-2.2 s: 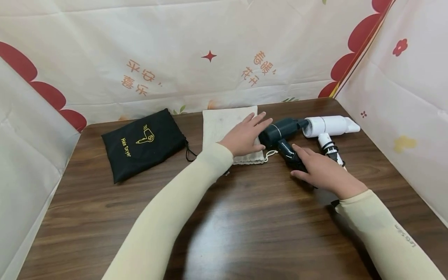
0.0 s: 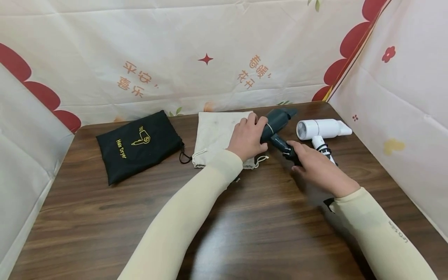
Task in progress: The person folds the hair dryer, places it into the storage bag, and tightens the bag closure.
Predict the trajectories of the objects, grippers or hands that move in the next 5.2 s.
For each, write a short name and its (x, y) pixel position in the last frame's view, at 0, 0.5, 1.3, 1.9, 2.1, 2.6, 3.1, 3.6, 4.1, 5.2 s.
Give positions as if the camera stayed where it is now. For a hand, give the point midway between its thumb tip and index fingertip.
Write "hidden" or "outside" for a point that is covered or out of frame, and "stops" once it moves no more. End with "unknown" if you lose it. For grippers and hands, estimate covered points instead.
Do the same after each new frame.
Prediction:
dark teal folding hair dryer: (276, 137) (270, 132) (233, 138) (225, 139) (223, 139) (212, 132) (213, 134) stops
left hand: (273, 132) (267, 126) (236, 140) (228, 140) (225, 140) (214, 133) stops
right hand: (297, 155) (291, 149) (262, 153) (256, 151) (255, 150) (253, 141) stops

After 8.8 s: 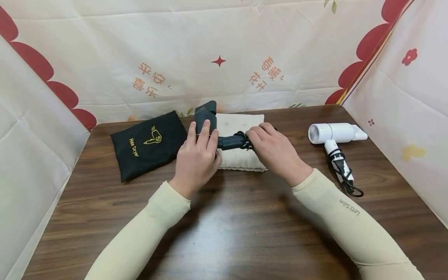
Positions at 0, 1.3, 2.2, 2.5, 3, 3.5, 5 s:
left hand: (222, 138) (220, 140) (226, 149) (224, 145) (220, 143) (218, 142) (222, 151)
right hand: (259, 138) (254, 135) (256, 138) (256, 138) (252, 140) (250, 139) (250, 144)

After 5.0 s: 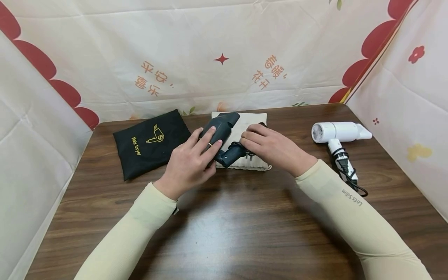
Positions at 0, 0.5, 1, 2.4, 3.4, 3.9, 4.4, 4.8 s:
dark teal folding hair dryer: (226, 142) (231, 144) (232, 147) (234, 152) (258, 139) (258, 139) (260, 138) (262, 135)
cream drawstring bag: (241, 141) (241, 141) (241, 141) (241, 141) (240, 140) (235, 140) (229, 141) (227, 140)
left hand: (225, 150) (229, 156) (230, 159) (230, 165) (231, 164) (234, 165) (232, 152) (234, 151)
right hand: (253, 143) (252, 144) (251, 150) (252, 158) (282, 145) (283, 146) stops

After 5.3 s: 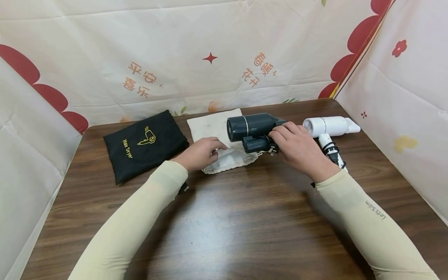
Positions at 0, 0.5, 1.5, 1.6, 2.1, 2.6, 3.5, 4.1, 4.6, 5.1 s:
dark teal folding hair dryer: (257, 131) (258, 134) (245, 151) (244, 152) (239, 156) (238, 156) stops
left hand: (229, 151) (226, 143) (227, 139) stops
right hand: (281, 141) (281, 144) (268, 162) (266, 164) (260, 169) (253, 172) (248, 180) (258, 181) (261, 179) (256, 181)

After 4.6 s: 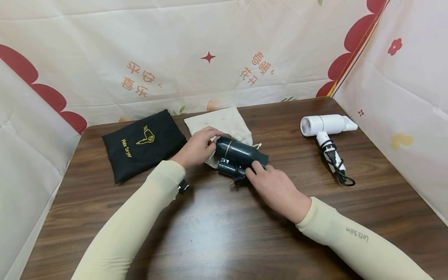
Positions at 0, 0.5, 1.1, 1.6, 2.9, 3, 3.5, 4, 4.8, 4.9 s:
dark teal folding hair dryer: (239, 158) (238, 158) (236, 156) (236, 154) stops
left hand: (227, 138) (228, 138) (229, 138) (231, 139) (228, 142) (228, 142) (228, 143) (230, 144) (241, 135) (241, 136)
right hand: (260, 177) (255, 179) (247, 175) (244, 169) (248, 167) (247, 166) (244, 164) (235, 169) (250, 161) (251, 160)

